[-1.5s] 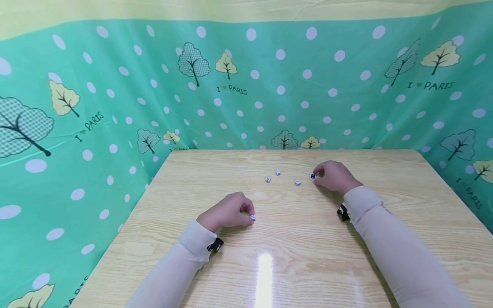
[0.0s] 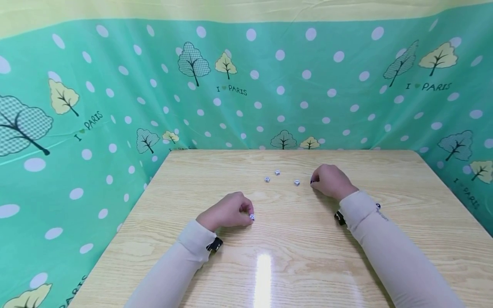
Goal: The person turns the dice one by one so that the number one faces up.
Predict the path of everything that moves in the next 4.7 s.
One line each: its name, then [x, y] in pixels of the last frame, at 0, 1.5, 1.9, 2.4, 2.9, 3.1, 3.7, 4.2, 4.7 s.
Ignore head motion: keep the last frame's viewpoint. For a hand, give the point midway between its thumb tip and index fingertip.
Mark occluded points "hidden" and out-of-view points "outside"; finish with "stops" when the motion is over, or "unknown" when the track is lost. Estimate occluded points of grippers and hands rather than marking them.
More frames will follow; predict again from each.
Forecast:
blue die: [312, 182] [311, 204] [310, 212] [308, 222] [306, 226] stops
right hand: [311, 185] [310, 207] [310, 217] [307, 227] [305, 231] stops

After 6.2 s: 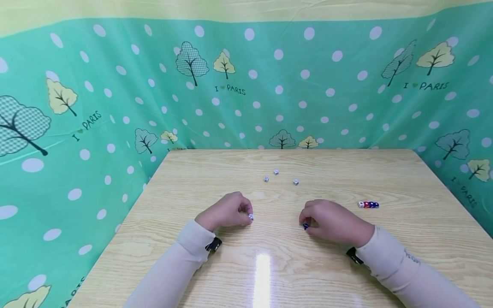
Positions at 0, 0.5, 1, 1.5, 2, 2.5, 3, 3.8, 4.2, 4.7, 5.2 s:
blue die: [306, 226] [305, 225] [305, 225] [305, 225] [305, 226] [307, 226] [305, 225] [306, 224] [306, 224] [307, 224] [315, 220]
right hand: [303, 230] [303, 230] [304, 230] [305, 229] [305, 231] [306, 230] [302, 230] [304, 228] [304, 229] [307, 228] [315, 223]

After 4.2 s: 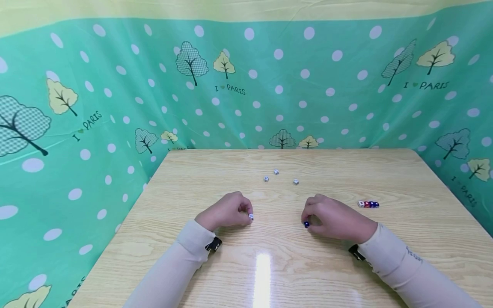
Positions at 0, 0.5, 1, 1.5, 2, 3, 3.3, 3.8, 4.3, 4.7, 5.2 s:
blue die: [307, 224] [308, 223] [315, 220] [327, 211] [338, 203] [355, 198] [354, 201] stops
right hand: [305, 228] [307, 228] [316, 223] [327, 215] [338, 208] [355, 202] [356, 204] stops

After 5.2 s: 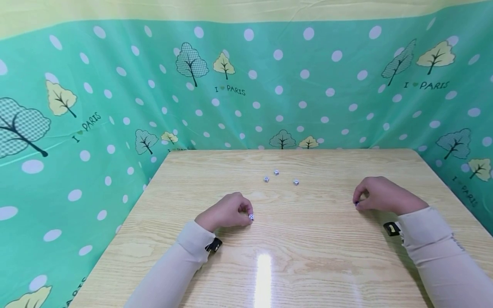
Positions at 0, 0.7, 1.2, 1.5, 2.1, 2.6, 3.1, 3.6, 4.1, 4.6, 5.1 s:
white die: [296, 181] [296, 181] [296, 181] [296, 181] [296, 182] [296, 185] [297, 192] [299, 201] [302, 210] [305, 218] [304, 217]
right hand: [355, 208] [333, 200] [312, 192] [302, 188] [296, 186] [296, 186] [295, 195] [298, 204] [300, 213] [304, 221] [303, 222]

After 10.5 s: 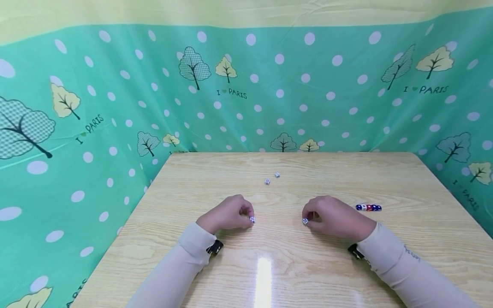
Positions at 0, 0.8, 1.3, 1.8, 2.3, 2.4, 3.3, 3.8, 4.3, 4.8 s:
white die: [305, 221] [307, 222] [307, 222] [307, 222] [305, 221] [306, 221] [308, 221] [307, 221] [315, 215] [328, 205]
right hand: [305, 226] [306, 225] [305, 227] [304, 226] [304, 225] [305, 225] [307, 226] [306, 225] [314, 217] [328, 209]

